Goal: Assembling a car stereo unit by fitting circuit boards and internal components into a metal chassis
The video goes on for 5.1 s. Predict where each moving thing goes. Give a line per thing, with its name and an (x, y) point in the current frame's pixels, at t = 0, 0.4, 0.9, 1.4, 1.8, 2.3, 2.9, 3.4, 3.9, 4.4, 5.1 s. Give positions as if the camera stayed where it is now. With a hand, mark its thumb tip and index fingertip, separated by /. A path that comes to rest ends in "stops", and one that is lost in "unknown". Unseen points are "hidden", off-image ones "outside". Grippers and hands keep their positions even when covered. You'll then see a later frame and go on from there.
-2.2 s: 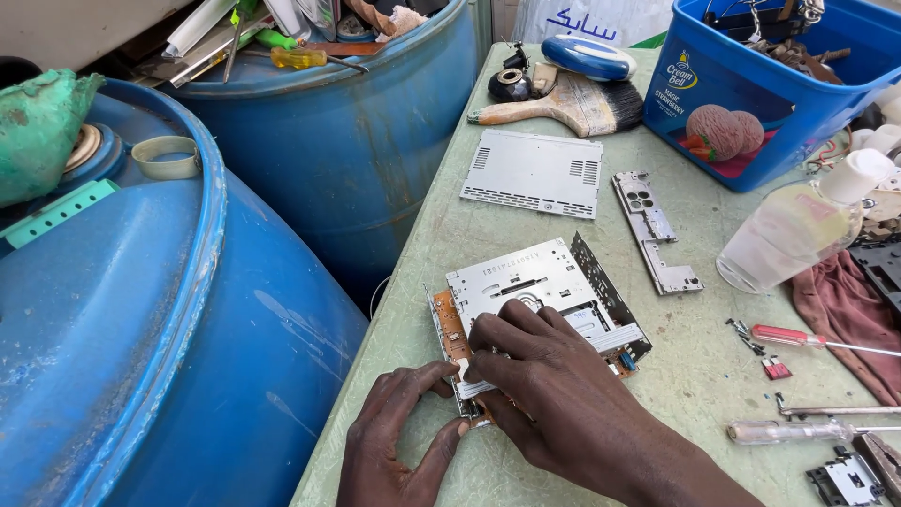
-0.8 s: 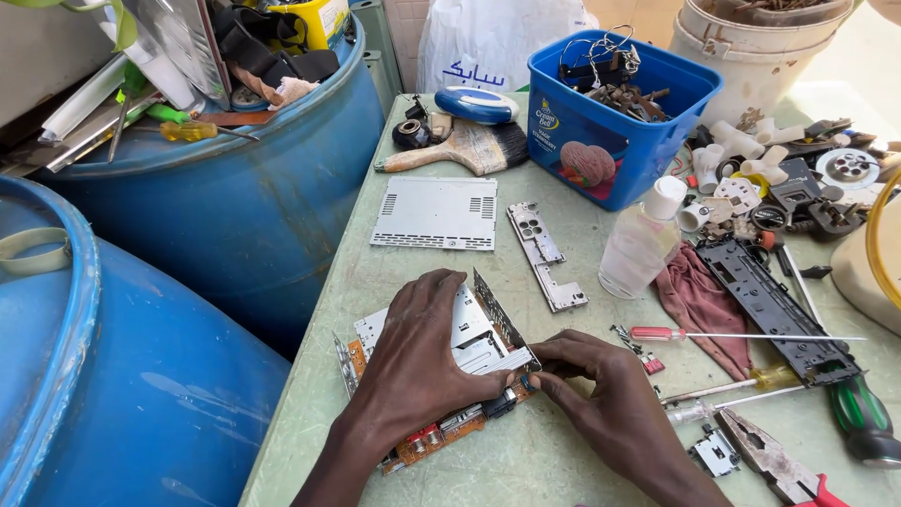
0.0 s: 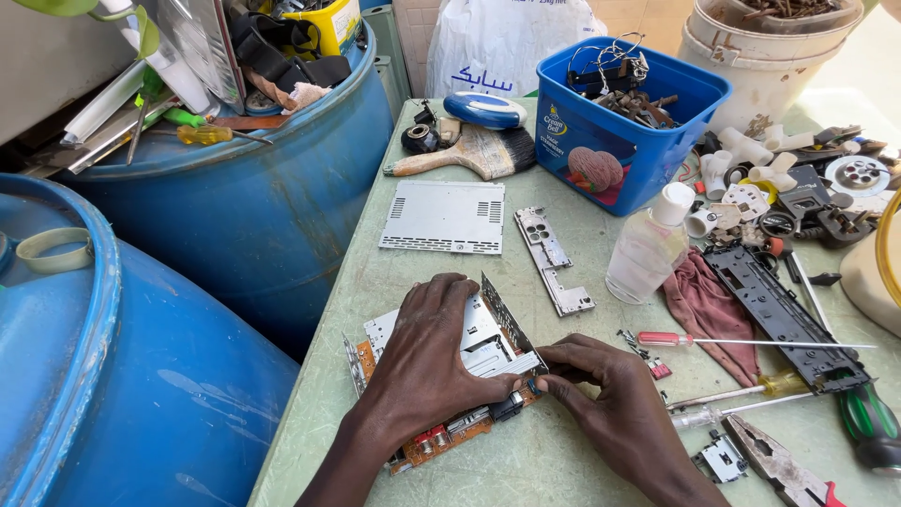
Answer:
silver metal car stereo unit: (448, 366) (449, 371) (447, 366) (485, 349) (493, 355) (487, 353) (456, 337) (454, 339) (456, 338) (493, 384) (499, 419)
left hand: (520, 384)/(482, 289) (525, 399)/(492, 307) (516, 388)/(489, 294) (499, 401)/(490, 270) (489, 425)/(506, 288) (467, 402)/(492, 298) (509, 387)/(423, 328) (507, 390)/(419, 330) (494, 386)/(421, 332) (470, 450)/(439, 353) (456, 485)/(441, 379)
right hand: (533, 378)/(523, 361) (526, 405)/(525, 354) (526, 385)/(508, 353) (536, 420)/(552, 312) (521, 446)/(550, 327) (512, 466)/(528, 342) (523, 449)/(506, 345) (523, 458)/(505, 346) (522, 471)/(503, 347) (583, 385)/(595, 276) (577, 441)/(551, 349)

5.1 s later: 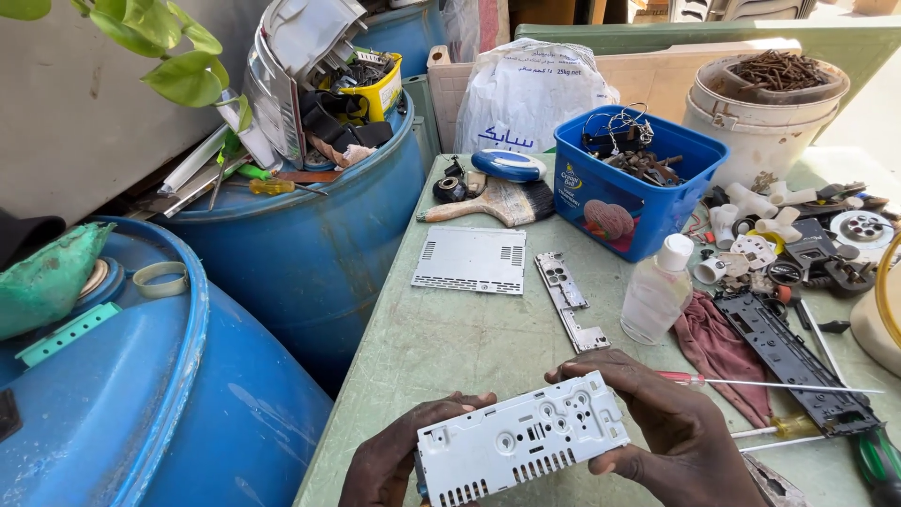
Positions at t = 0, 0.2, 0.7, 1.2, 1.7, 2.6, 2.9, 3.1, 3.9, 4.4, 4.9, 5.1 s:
silver metal car stereo unit: (522, 441) (522, 442) (522, 441) (530, 454) (518, 395) (517, 338) (517, 344) (519, 346) (521, 354) (506, 402) stops
left hand: (484, 499)/(471, 404) (480, 495)/(470, 405) (484, 497)/(472, 405) outside/(476, 415) (485, 434)/(478, 370) (494, 382)/(474, 311) (492, 389)/(477, 325) (493, 393)/(476, 325) (500, 403)/(480, 345) (561, 433)/(572, 428) (551, 442)/(574, 418) (537, 482)/(577, 420)
right hand: (592, 461)/(569, 380) (597, 464)/(569, 384) (595, 463)/(571, 369) (605, 477)/(574, 370) (598, 409)/(603, 322) (582, 410)/(595, 314) (587, 414)/(602, 326) (591, 417)/(605, 330) (608, 402)/(601, 330) (605, 400)/(585, 347) (597, 403)/(591, 341) (598, 402)/(594, 342)

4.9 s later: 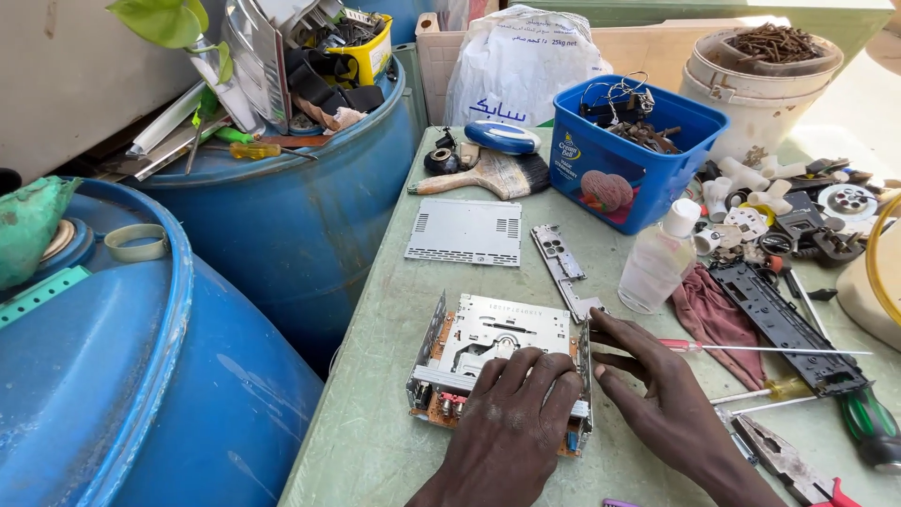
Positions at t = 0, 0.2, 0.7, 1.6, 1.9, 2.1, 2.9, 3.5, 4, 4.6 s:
silver metal car stereo unit: (503, 369) (504, 371) (506, 371) (516, 374) (515, 376) (512, 374) (513, 374) (515, 371) (499, 359) (488, 355)
left hand: (551, 405)/(575, 380) (535, 446)/(577, 383) (555, 458)/(575, 385) (496, 389)/(503, 386) (493, 390)/(499, 385) (495, 399)/(492, 397) (496, 400)/(489, 401) (525, 377)/(534, 361) (612, 441)/(590, 393) (571, 440)/(581, 408)
right hand: (595, 368)/(588, 307) (595, 367)/(590, 308) (593, 370)/(585, 309) (596, 374)/(586, 313) (595, 374)/(583, 314) (594, 375)/(581, 315) (591, 378)/(582, 318) (731, 374)/(713, 367) (686, 370)/(677, 374) (681, 362)/(663, 364)

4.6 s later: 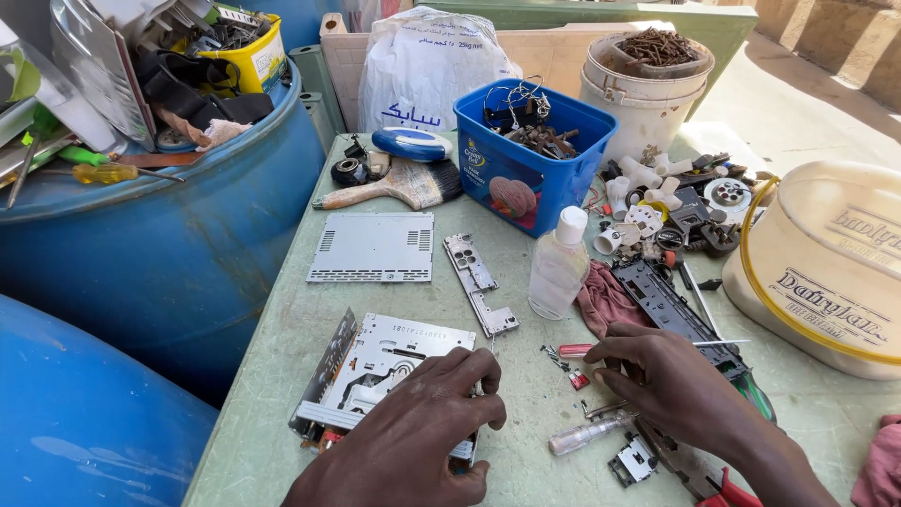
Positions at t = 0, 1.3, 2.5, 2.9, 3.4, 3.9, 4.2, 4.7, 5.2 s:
silver metal car stereo unit: (391, 392) (398, 388) (405, 398) (409, 394) (413, 391) (413, 390) (412, 390) (413, 393) (406, 392)
small red blade fuse: (579, 380) (579, 380) (579, 380) (579, 380) (579, 380) (590, 388) stops
left hand: (482, 475)/(491, 438) (474, 422)/(482, 426) (391, 337)/(399, 321) (382, 341)/(388, 335) (390, 339)/(395, 332) (392, 342)/(397, 335) (391, 343)/(396, 337) (391, 343)/(396, 339) (355, 332)/(356, 319)
right hand: (593, 370)/(578, 373) (595, 373)/(573, 351) (602, 376)/(581, 352) (607, 372)/(583, 350) (598, 385)/(594, 395) (614, 379)/(598, 390) (616, 379)/(597, 390) (600, 385)/(566, 370) (598, 377)/(580, 359)

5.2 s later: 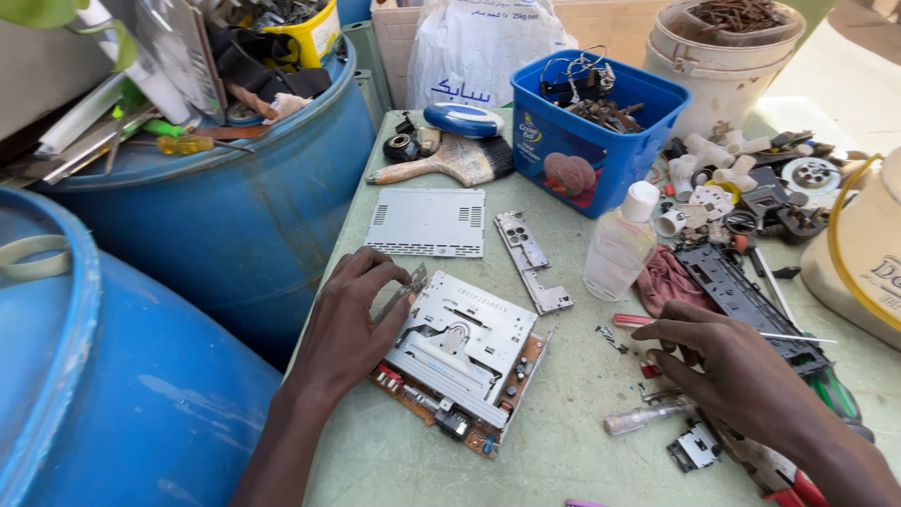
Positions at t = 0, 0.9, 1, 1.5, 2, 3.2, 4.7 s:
silver metal car stereo unit: (456, 356) (458, 353) (459, 354) (449, 345) (445, 344) (420, 350) (511, 338)
left hand: (409, 296)/(410, 284) (400, 295)/(403, 301) (399, 295)/(398, 289) (391, 291)/(395, 288) (394, 289)/(392, 325) (426, 416)/(399, 310) (637, 369)/(602, 278)
right hand: (652, 356)/(632, 337) (654, 352)/(637, 335) (656, 352)/(637, 335) (653, 358)/(641, 358) (562, 398)/(540, 282) (445, 376)/(412, 308) (591, 351)/(592, 265)

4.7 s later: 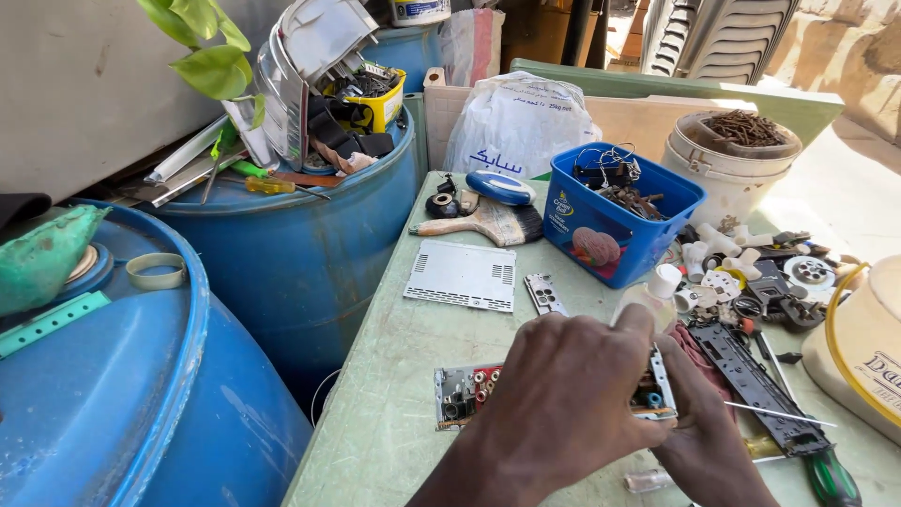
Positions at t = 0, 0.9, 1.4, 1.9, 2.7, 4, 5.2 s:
silver metal car stereo unit: (549, 390) (550, 346) (508, 326) (479, 327) (493, 327) (483, 310) (526, 357)
left hand: (665, 427)/(638, 346) (592, 389)/(571, 322) (498, 345)/(464, 294) (456, 327)/(424, 297) (477, 344)/(447, 291) (479, 337)/(455, 288) (544, 390)/(535, 330)
right hand: (617, 410)/(620, 333) (575, 388)/(582, 313) (657, 394)/(644, 388) (645, 421)/(643, 419) (642, 417)/(636, 410) (638, 416)/(628, 405) (581, 386)/(586, 387)

